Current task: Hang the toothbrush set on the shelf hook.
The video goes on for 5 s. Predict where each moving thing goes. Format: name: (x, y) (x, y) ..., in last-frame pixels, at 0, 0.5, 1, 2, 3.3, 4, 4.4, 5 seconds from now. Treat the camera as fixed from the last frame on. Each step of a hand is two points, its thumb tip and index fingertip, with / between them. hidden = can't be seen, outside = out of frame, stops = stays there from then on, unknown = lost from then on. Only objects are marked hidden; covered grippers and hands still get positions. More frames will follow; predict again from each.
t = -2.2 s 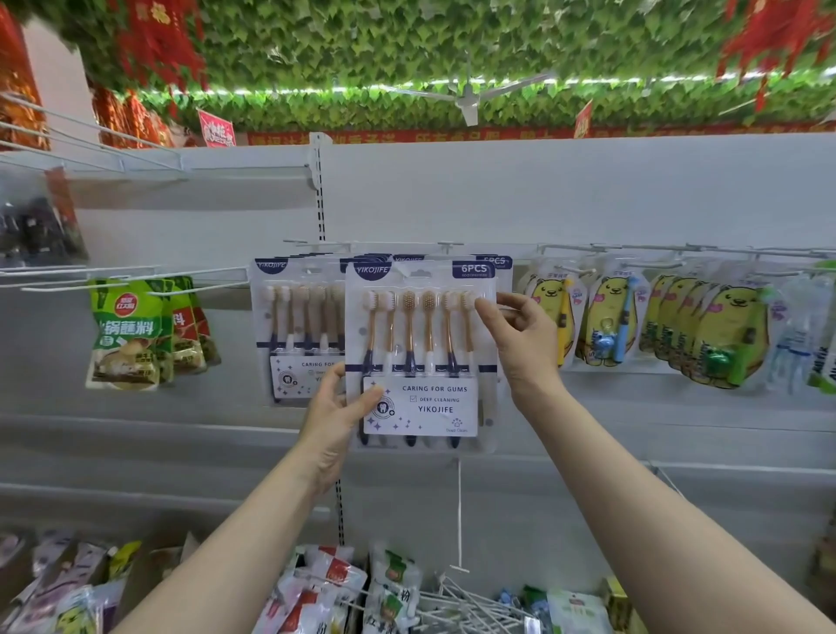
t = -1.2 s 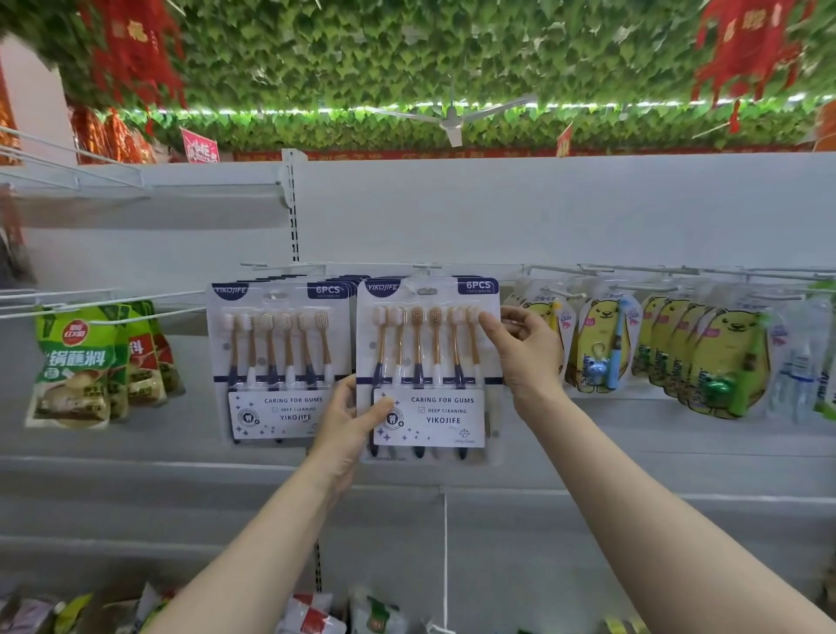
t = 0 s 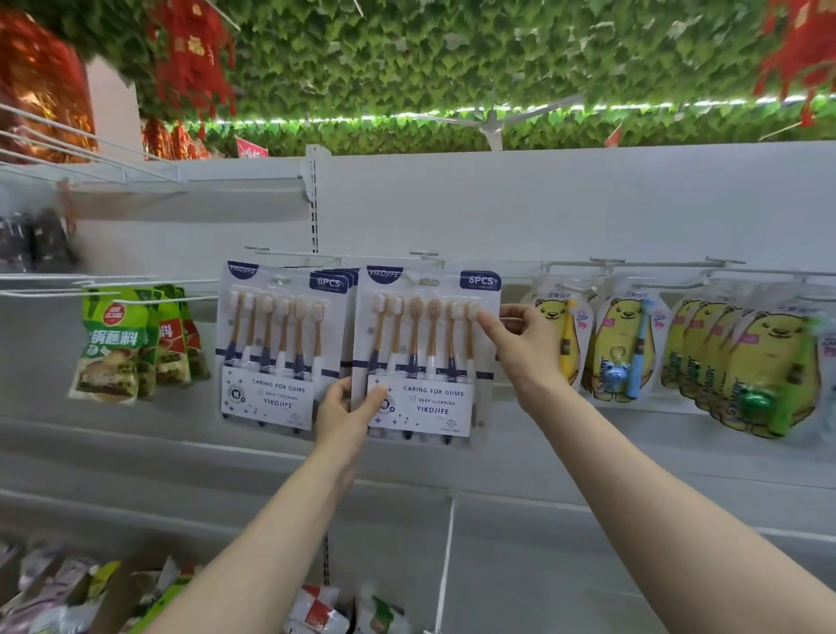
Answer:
left hand: (386, 387)/(371, 379) (381, 396)/(341, 387) (584, 473)/(532, 395) outside outside outside outside outside
right hand: (479, 309)/(497, 309) (509, 325)/(532, 318) (753, 472)/(749, 411) outside outside outside outside outside

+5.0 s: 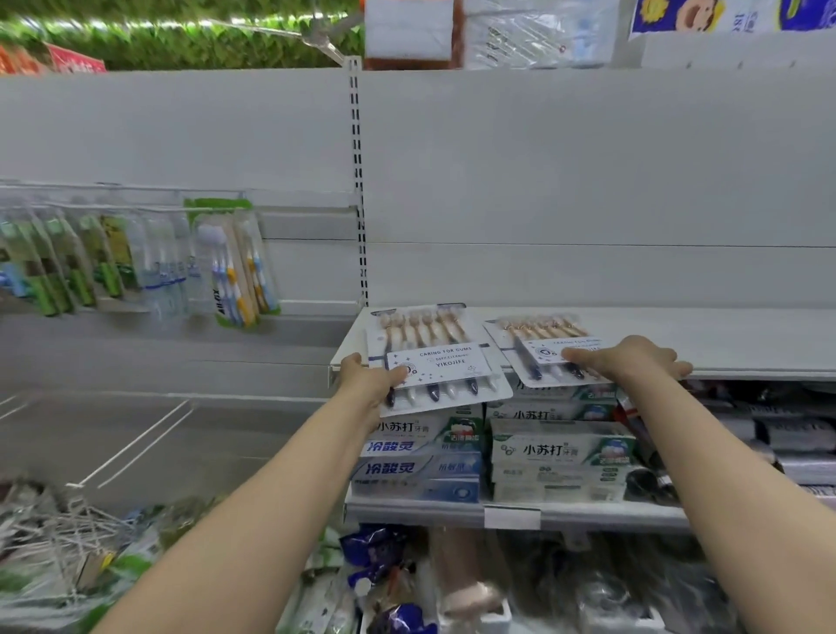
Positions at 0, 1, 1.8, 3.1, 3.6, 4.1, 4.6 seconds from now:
white and navy six-toothbrush pack: (435, 358) (4, 338) outside outside outside outside outside
white and navy six-toothbrush pack: (551, 349) (266, 302) outside outside outside outside outside
left hand: (409, 371)/(359, 358) outside outside outside outside outside outside
right hand: (565, 350)/(625, 365) (240, 355)/(263, 336) outside outside outside outside outside

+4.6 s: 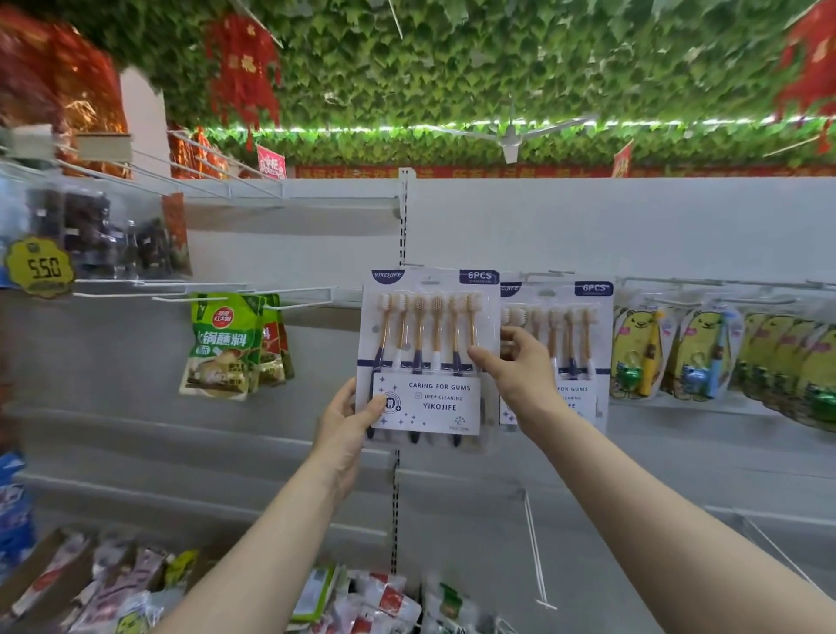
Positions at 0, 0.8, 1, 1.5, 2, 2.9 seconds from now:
left hand: (389, 401)/(378, 374) (382, 401)/(375, 378) (382, 399)/(373, 376) (379, 395)/(364, 389) (384, 395)/(371, 388) (380, 393)/(363, 389)
right hand: (469, 345)/(484, 333) (455, 345)/(469, 335) (454, 346)/(467, 335) (447, 354)/(464, 346) (450, 349)/(467, 341) (452, 350)/(470, 348)

